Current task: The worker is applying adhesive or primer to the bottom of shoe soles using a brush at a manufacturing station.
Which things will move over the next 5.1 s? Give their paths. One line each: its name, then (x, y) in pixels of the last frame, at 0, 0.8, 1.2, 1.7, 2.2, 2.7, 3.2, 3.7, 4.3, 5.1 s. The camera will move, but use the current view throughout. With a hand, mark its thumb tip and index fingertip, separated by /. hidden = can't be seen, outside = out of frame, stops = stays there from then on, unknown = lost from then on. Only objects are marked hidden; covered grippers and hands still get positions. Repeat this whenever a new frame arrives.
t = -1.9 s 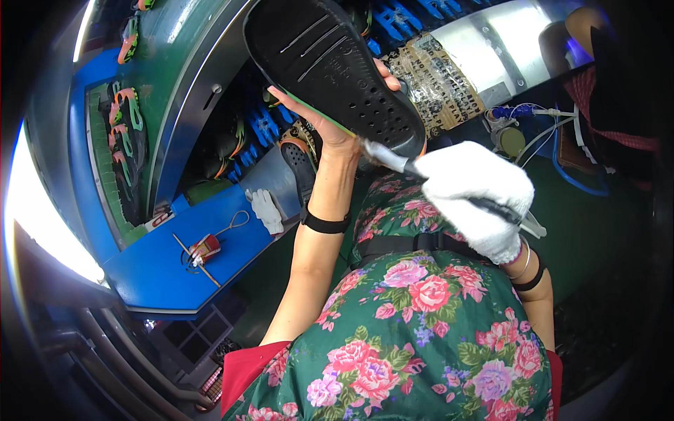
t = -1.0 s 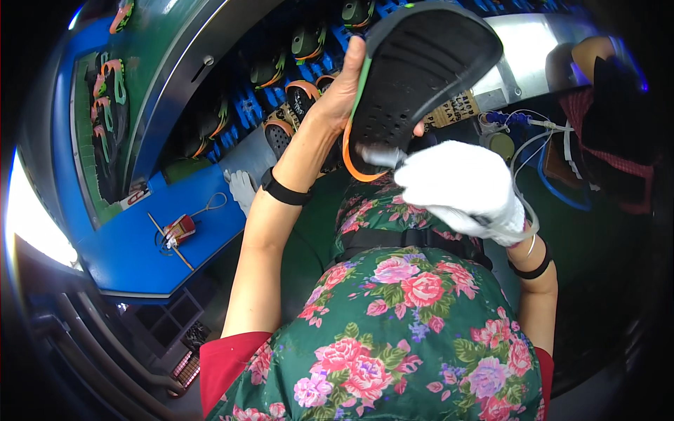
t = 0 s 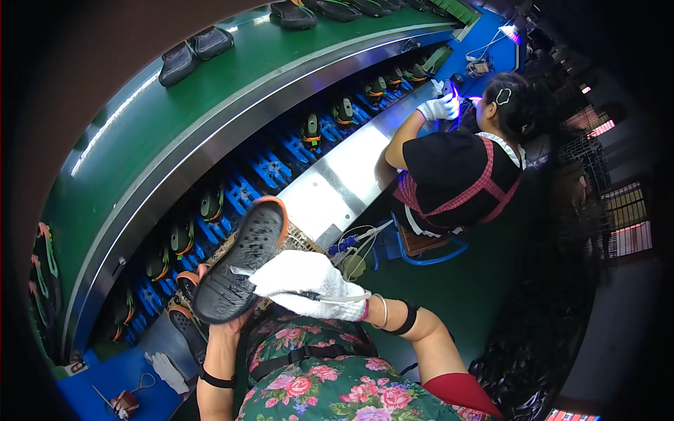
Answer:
glue brush with feed tube: (256, 275) (239, 254) (237, 281) (244, 272) (241, 315) (248, 304) (254, 322) (251, 307) (233, 304) (273, 282)
black sole with orange-green trim: (242, 260) (256, 265) (246, 265) (221, 262) (205, 255) (207, 251) (232, 247) (248, 242) (212, 273) (108, 251)
left hand: (204, 269)/(239, 257) (236, 280)/(271, 261) (228, 278)/(270, 261) (195, 271)/(235, 237) (181, 264)/(234, 231) (175, 264)/(232, 235) (194, 252)/(241, 233) (206, 246)/(241, 237) (188, 289)/(218, 262) (114, 186)/(125, 168)
right hand: (273, 296)/(262, 289) (271, 298)/(247, 282) (268, 306)/(248, 300) (266, 301)/(254, 299) (268, 328)/(255, 327) (271, 323)/(263, 322) (283, 339)/(264, 340) (280, 329)/(266, 327) (257, 302)/(247, 299) (284, 280)/(278, 271)

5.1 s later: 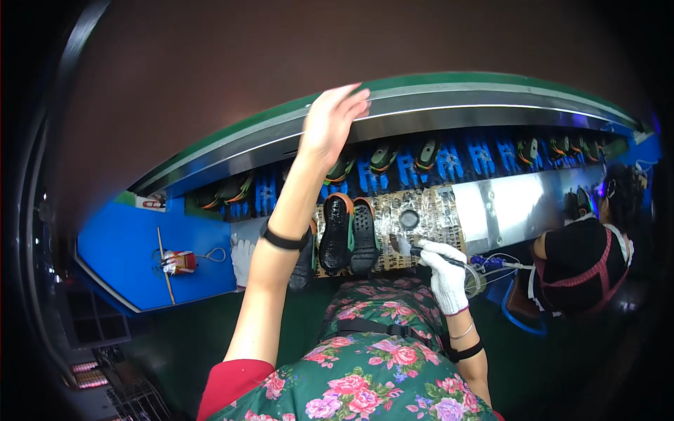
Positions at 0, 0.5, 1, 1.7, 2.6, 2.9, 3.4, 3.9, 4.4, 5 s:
glue brush with feed tube: (417, 252) (435, 252) (481, 239) (421, 239) (427, 190) (422, 201) (396, 238) (410, 238) (408, 258) (415, 265)
black sole with orange-green trim: (289, 131) (237, 92) stops
black sole with orange-green trim: hidden (405, 38) (334, 225) (394, 263) (410, 227) (403, 230) (392, 223) (390, 218) (380, 205) (373, 200)
left hand: (339, 82)/(348, 75) (403, 43)/(386, 40) (282, 160)/(279, 150) (367, 229)/(406, 241) (372, 218)/(422, 211) (365, 217)/(412, 211) (361, 215)/(414, 223) (346, 202)/(410, 210) (329, 200)/(406, 208) (324, 207)/(406, 205)
right hand: (426, 256)/(427, 245) (443, 257)/(444, 248) (491, 250)/(498, 238) (434, 253)/(437, 240) (422, 245)/(422, 215) (424, 258)/(425, 225) (418, 267)/(409, 251) (417, 274)/(411, 261) (419, 284)/(416, 275) (424, 285)/(426, 280)

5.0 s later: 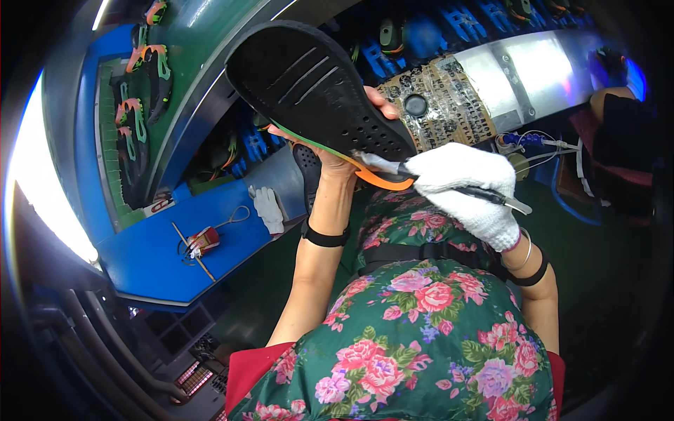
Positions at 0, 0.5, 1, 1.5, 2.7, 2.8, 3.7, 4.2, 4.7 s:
glue brush with feed tube: (402, 169) (411, 178) (396, 176) (411, 182) (441, 113) (441, 118) (411, 112) (428, 102) (428, 118)
black sole with orange-green trim: (321, 105) (324, 100) (336, 86) (356, 85) (413, 115) (421, 120) (421, 119) (408, 104) (387, 88)
left hand: (269, 139)/(368, 94) (266, 135)/(375, 96) (266, 127)/(372, 79) (277, 105)/(382, 67) (404, 117)/(427, 109) (402, 122)/(425, 116) (391, 123)/(443, 113) (374, 104)/(436, 91) (346, 89)/(420, 63)
right hand: (423, 193)/(422, 186) (430, 201)/(429, 193) (418, 208)/(418, 198) (434, 201)/(429, 192) (467, 130)/(458, 116) (465, 143)/(455, 129) (450, 172)/(440, 128) (452, 149)/(441, 135) (444, 163)/(439, 152)

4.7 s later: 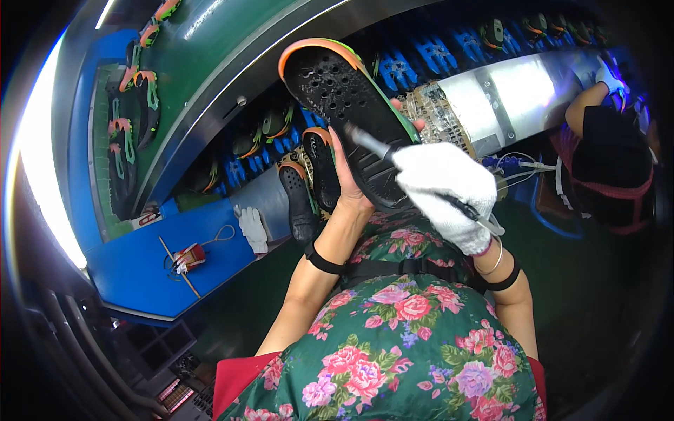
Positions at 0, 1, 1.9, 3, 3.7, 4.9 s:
glue brush with feed tube: (389, 155) (397, 186) (396, 212) (434, 167) (413, 170) (416, 166)
black sole with orange-green trim: (356, 123) (370, 117) (401, 119) (255, 117) hidden (152, 80)
left hand: (318, 125)/(389, 98) (314, 122)/(396, 98) (351, 110)/(407, 107) (231, 147)/(302, 90) (167, 103)/(188, 69) (300, 122)/(319, 122)
right hand: (404, 196)/(397, 188) (414, 219)/(410, 214) (420, 229)/(417, 223) (453, 173)/(451, 161) (426, 171)/(422, 158) (436, 184)/(438, 168)

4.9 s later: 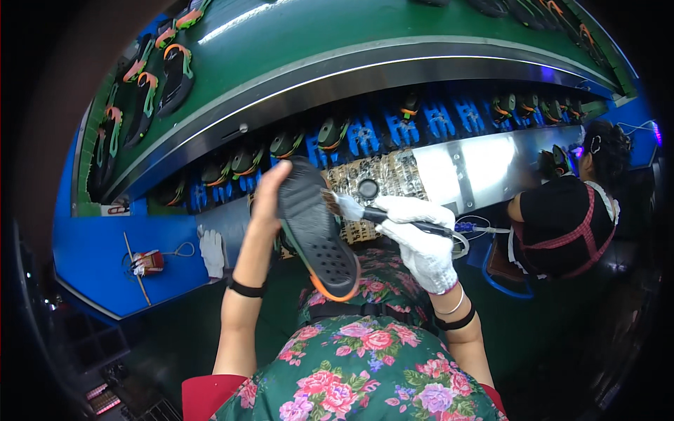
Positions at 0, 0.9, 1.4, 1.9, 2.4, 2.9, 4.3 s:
glue brush with feed tube: (373, 215) (362, 161) (333, 206) (352, 193) (340, 241) (353, 237) (372, 240)
black sole with orange-green trim: (316, 229) (357, 212) (342, 205) (334, 205) (330, 196) (321, 179) (319, 166)
left hand: (283, 165)/(299, 170) (311, 195)/(366, 184) (301, 204)/(356, 194) (295, 191)/(346, 184) (280, 187)/(360, 204) (263, 180)/(345, 176) (245, 189)/(343, 152)
right hand: (388, 232)/(391, 219) (368, 211)/(357, 193) (360, 239)/(350, 215) (363, 236)/(350, 220) (361, 265)/(350, 254) (367, 267)/(359, 259) (383, 263)/(384, 257)

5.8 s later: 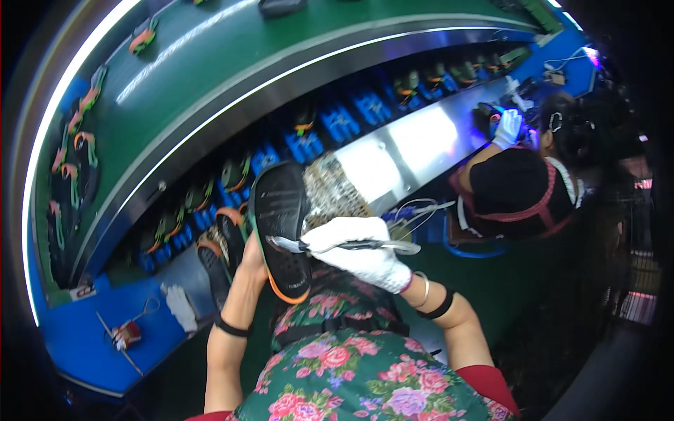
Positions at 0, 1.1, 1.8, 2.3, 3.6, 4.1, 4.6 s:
glue brush with feed tube: (304, 247) (310, 207) (295, 210) (275, 248) (290, 286) (296, 265) (285, 261)
black sole with orange-green trim: (281, 229) (312, 228) (288, 215) (260, 199) (269, 200) (304, 198) (286, 193)
left hand: (262, 214)/(290, 212) (280, 231)/(321, 221) (262, 216)/(307, 205) (233, 207)/(289, 178) (229, 207)/(293, 182) (258, 205)/(299, 194) (249, 198)/(291, 186)
right hand: (318, 255)/(313, 246) (326, 247)/(310, 237) (313, 246)/(298, 235) (301, 264)/(291, 257) (315, 299)/(306, 296) (320, 295)/(306, 292) (307, 280)/(301, 276)

